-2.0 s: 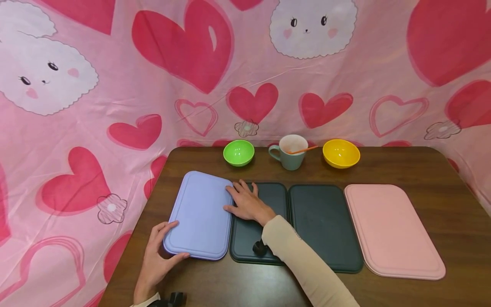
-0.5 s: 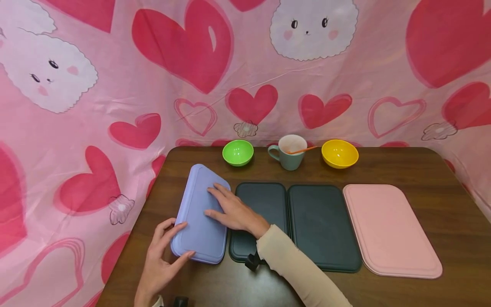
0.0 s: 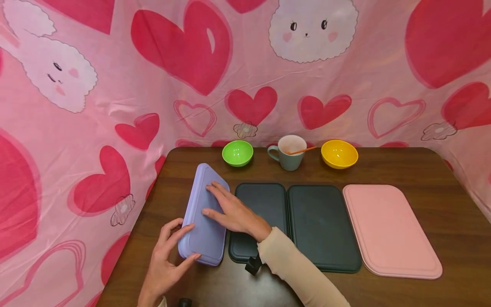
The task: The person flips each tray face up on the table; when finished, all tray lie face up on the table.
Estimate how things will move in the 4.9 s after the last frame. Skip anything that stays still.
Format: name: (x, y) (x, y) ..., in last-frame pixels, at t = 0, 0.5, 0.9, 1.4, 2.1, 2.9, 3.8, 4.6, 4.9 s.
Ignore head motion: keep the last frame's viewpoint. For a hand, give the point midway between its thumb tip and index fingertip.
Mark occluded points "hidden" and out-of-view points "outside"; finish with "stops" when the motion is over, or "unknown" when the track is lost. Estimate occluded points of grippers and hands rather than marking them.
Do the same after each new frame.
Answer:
lavender plastic tray: (205, 213) (209, 213) (213, 214) (217, 218) (218, 218) (219, 221) (218, 223) (216, 226) (212, 226)
left hand: (195, 244) (205, 245) (212, 247) (222, 252) (233, 257) (237, 262) (192, 236) (193, 234) (189, 234)
right hand: (203, 201) (208, 197) (214, 196) (217, 201) (225, 202) (233, 205) (234, 206) stops

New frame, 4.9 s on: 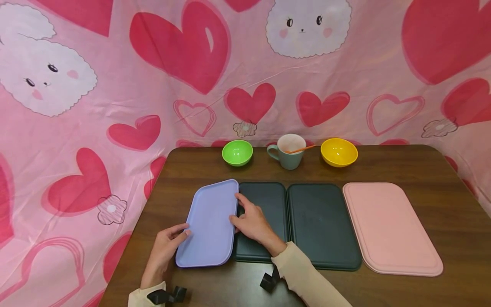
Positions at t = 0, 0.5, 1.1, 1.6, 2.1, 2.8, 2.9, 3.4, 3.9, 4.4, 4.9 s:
lavender plastic tray: (210, 223) (204, 220) (195, 223) (189, 222) stops
left hand: (187, 231) (181, 230) (171, 230) (165, 227) (163, 225) (163, 222) (168, 220) (206, 224) (231, 235) (243, 243) (245, 247)
right hand: (231, 206) (225, 210) (214, 219) (210, 220) (207, 218) (213, 217) (218, 214) (246, 199) (266, 190) (272, 188) (272, 190)

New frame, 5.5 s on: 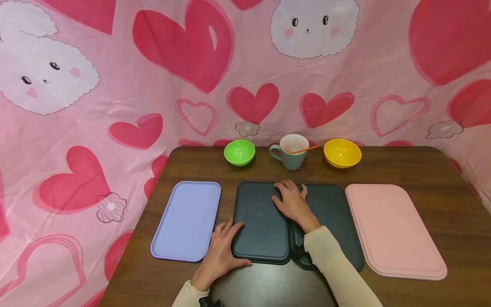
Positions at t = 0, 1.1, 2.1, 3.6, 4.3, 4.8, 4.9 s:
dark green plastic tray: (262, 221) (258, 218) (259, 215) (263, 215) (269, 217) stops
left hand: (247, 246) (245, 241) (249, 245) (267, 255) (287, 262) (292, 264) (293, 264)
right hand: (273, 192) (272, 191) (264, 193) (268, 192) (277, 195) (283, 198) (285, 199)

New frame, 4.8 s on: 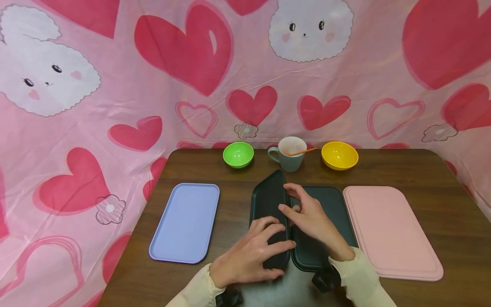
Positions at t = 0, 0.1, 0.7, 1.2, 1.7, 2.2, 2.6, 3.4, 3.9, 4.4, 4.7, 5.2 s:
dark green plastic tray: (269, 218) (269, 218) (270, 220) (269, 219) (269, 220) (259, 218) (251, 218) (242, 220) stops
left hand: (290, 264) (291, 264) (283, 256) (254, 234) (250, 228) (238, 224) (230, 224) (223, 222) (226, 226) stops
right hand: (281, 199) (283, 200) (289, 200) (292, 200) (295, 202) (286, 207) (278, 208) (268, 210) (269, 213) (269, 214) stops

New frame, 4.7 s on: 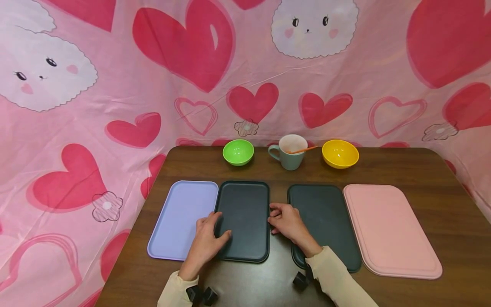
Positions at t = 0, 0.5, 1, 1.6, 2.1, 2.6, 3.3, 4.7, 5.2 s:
left hand: (225, 225) (225, 226) (225, 226) (232, 223) (261, 231) (283, 240) (303, 253) (309, 249) (304, 238)
right hand: (269, 215) (270, 217) (270, 218) (286, 207) (307, 197) (325, 189) (336, 190) (331, 195) (329, 192)

